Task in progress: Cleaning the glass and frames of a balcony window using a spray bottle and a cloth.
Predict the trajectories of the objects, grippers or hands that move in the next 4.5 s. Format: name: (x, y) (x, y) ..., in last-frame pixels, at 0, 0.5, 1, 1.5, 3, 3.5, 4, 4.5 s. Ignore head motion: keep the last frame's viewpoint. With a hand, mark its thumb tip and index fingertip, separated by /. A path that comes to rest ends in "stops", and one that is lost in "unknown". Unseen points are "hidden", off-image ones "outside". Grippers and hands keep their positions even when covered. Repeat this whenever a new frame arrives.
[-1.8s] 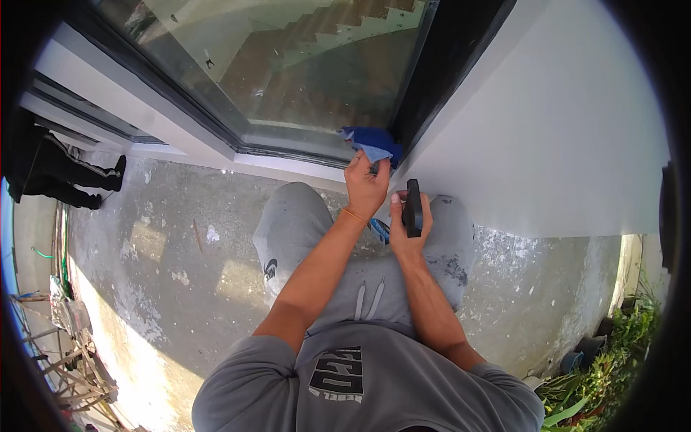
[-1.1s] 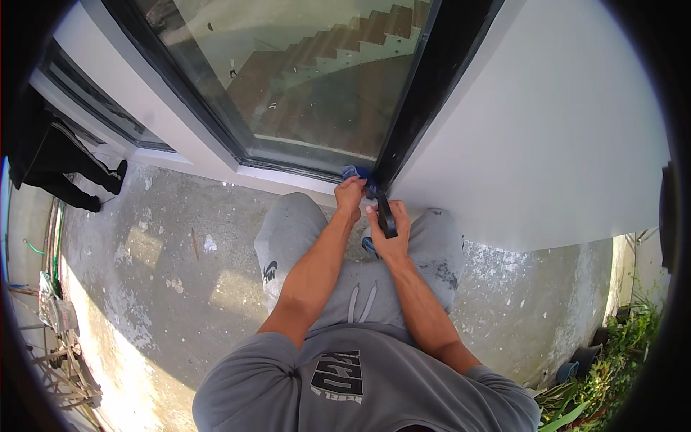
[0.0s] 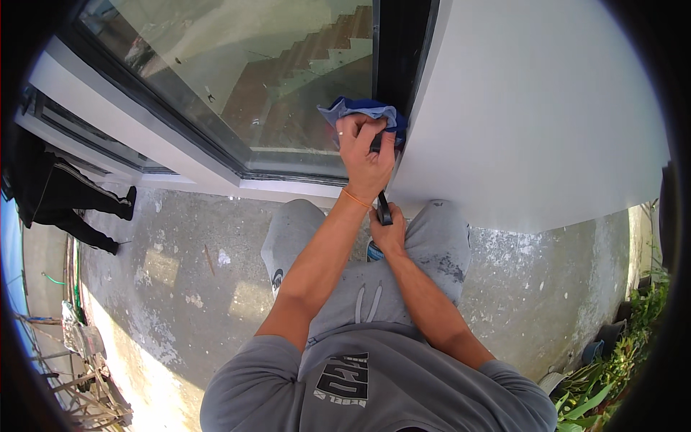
blue and maroon cloth: (367, 114) (355, 157) (163, 91) (129, 35) (263, 184) (201, 179) (127, 85) (244, 177)
white spray bottle with black trigger head: (383, 217) (382, 222) (374, 221) (390, 223) (252, 172) (223, 176) (276, 182) (377, 250)
left hand: (385, 132)/(380, 126) (364, 165)/(365, 161) (185, 86)/(179, 87) (158, 36)/(144, 32) (261, 180)/(260, 180) (206, 175)/(204, 174) (145, 88)/(138, 89) (252, 174)/(253, 175)
right hand: (372, 207)/(382, 213) (373, 211)/(382, 213) (362, 207)/(369, 210) (381, 203)/(387, 207) (231, 174)/(252, 166) (196, 174)/(219, 167) (243, 178)/(265, 165) (387, 226)/(402, 213)

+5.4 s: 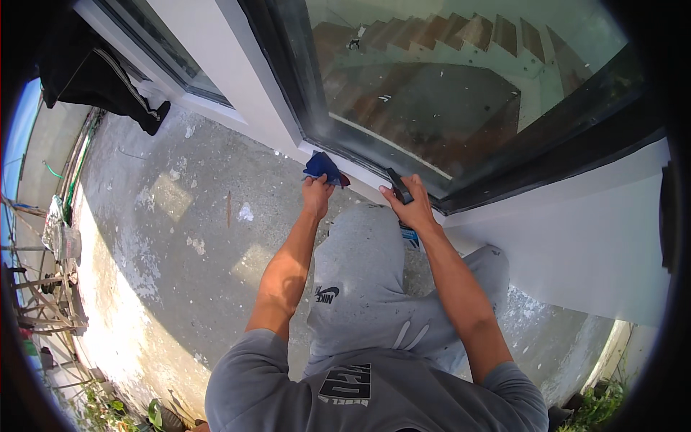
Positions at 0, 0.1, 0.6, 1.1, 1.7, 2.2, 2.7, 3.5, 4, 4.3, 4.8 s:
blue and maroon cloth: (324, 168) (322, 173) (321, 168) (327, 169) (294, 141) (346, 165) (384, 185) (358, 142) (369, 172) (424, 206) (428, 206)
white spray bottle with black trigger head: (404, 198) (401, 198) (387, 201) (382, 202) (421, 224) (448, 252) (442, 241) (424, 244) (427, 244) (445, 255) (459, 278)
left hand: (325, 171)/(322, 170) (323, 176)/(320, 173) (327, 165)/(320, 165) (334, 170)/(329, 167) (304, 133)/(303, 136) (338, 152)/(334, 153) (385, 183)/(379, 183) (354, 136)/(351, 135) (381, 171)/(375, 171) (419, 191)/(414, 192) (427, 197)/(423, 197)
right hand: (383, 188)/(398, 183) (380, 188)/(394, 185) (367, 200)/(381, 202) (362, 205)/(375, 206) (402, 213)/(410, 218) (432, 238)/(437, 240) (425, 229)/(430, 234) (416, 227)/(422, 238) (425, 234)/(427, 242) (446, 238)/(447, 245) (473, 264)/(474, 264)

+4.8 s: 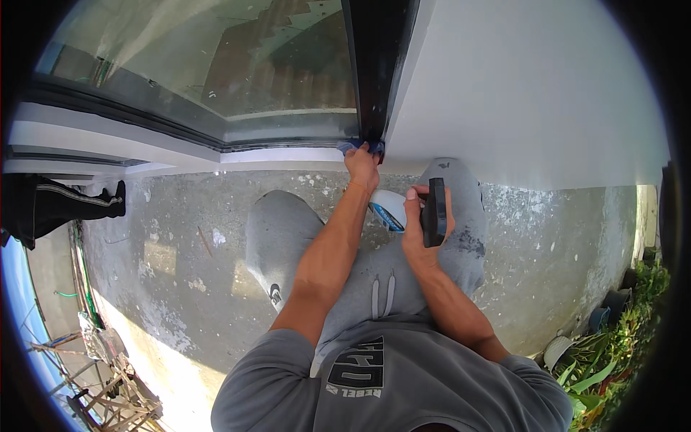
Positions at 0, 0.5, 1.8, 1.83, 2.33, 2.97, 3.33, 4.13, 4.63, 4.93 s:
blue and maroon cloth: (365, 148) (357, 114) (385, 170) (385, 170) (382, 171) (373, 175) (357, 190) (333, 218) stops
white spray bottle with black trigger head: (402, 213) (431, 219) (394, 209) (394, 209) (392, 210) (388, 210) (379, 207) (354, 177) stops
left hand: (359, 139)/(355, 141) (315, 106)/(326, 99) (334, 142)/(335, 145) (333, 141)/(334, 143) (330, 139)/(331, 141) (330, 149)/(329, 154) (340, 181)/(344, 161) (344, 201)/(336, 204) (341, 202)/(331, 205) (341, 199)/(330, 205)
right hand: (410, 191)/(414, 190) (475, 213)/(476, 205) (408, 174)/(413, 174) (406, 175)/(411, 174) (399, 176)/(405, 172) (389, 181)/(394, 179) (364, 193)/(368, 185) (338, 176)/(352, 170) (340, 173)/(355, 168) (345, 170)/(359, 168)

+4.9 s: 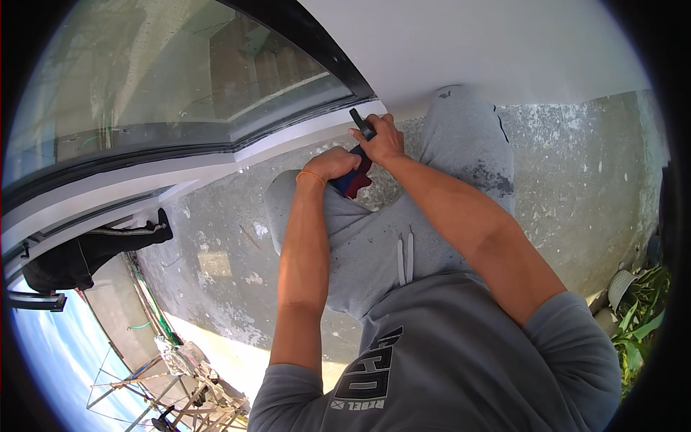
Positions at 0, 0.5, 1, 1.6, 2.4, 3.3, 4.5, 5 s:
blue and maroon cloth: (352, 180) (352, 181) (352, 184) (352, 186) (351, 188) (379, 182) (378, 162) (314, 131)
white spray bottle with black trigger head: (366, 130) (370, 128) (357, 139) (356, 141) (352, 146) (330, 141) (352, 119) (373, 161)
left hand: (356, 159)/(348, 169) (357, 162)/(350, 169) (357, 163)/(352, 171) (359, 168)/(356, 169) (359, 171)/(356, 175) (385, 161)/(375, 163) (371, 150)/(373, 148) (303, 122)/(296, 128)
right hand: (351, 130)/(366, 123) (355, 129)/(371, 124) (340, 143)/(355, 130) (339, 148)/(349, 136) (344, 150)/(347, 136) (337, 148)/(372, 128) (332, 133)/(350, 128) (354, 120)/(370, 125)

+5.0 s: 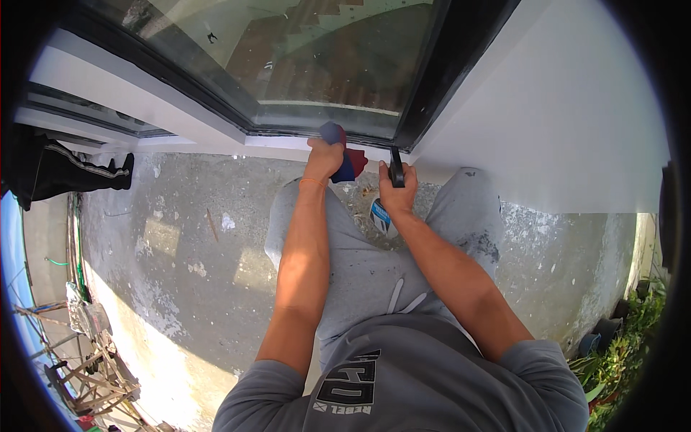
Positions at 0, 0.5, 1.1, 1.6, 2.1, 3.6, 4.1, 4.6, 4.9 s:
blue and maroon cloth: (343, 154) (260, 132) (372, 148) (287, 129) (268, 129) (260, 132) (256, 137) (273, 136) (270, 137)
white spray bottle with black trigger head: (387, 203) (420, 205) (426, 208) (421, 207) (419, 209) (411, 212) stops
left hand: (342, 142)/(327, 143) (272, 124)/(266, 128) (360, 133)/(356, 141) (288, 125)/(279, 125) (259, 124)/(255, 122) (265, 134)/(260, 125) (249, 136)/(246, 130) (260, 127)/(256, 133) (260, 128)/(262, 130)
right hand: (387, 162)/(397, 173) (436, 183)/(443, 184) (441, 184)/(446, 186) (431, 182)/(438, 183) (426, 183)/(433, 184) (417, 186)/(425, 187) (417, 182)/(424, 182) (411, 188)/(419, 190) (411, 189)/(418, 191)

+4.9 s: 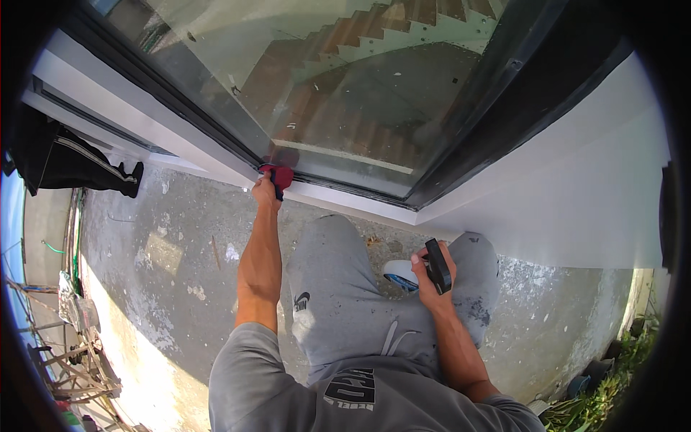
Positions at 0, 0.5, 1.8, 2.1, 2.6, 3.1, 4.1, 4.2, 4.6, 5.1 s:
blue and maroon cloth: (279, 177) (297, 176) (489, 43) (436, 181) (492, 111) (485, 149) (505, 119) (491, 138) (478, 99) (375, 204)
white spray bottle with black trigger head: (409, 273) (415, 273) (425, 274) (423, 273) (425, 274) (424, 274) (422, 275) (422, 276) (423, 275) (431, 271)
left hand: (269, 167)/(271, 169) (290, 165)/(289, 166) outside (446, 164)/(425, 167) (511, 111)/(472, 87) (493, 106)/(463, 138) (505, 93)/(480, 121) (493, 107)/(470, 134) (497, 95)/(456, 97) (375, 192)/(358, 192)
right hand: (414, 253)/(421, 255) (417, 257)/(424, 257) (435, 254)/(440, 254) (436, 251)/(440, 251) (435, 252)/(440, 253) (434, 252)/(439, 253) (434, 253)/(439, 253) (433, 254)/(438, 254) (436, 255)/(441, 254) (449, 249)/(453, 249)

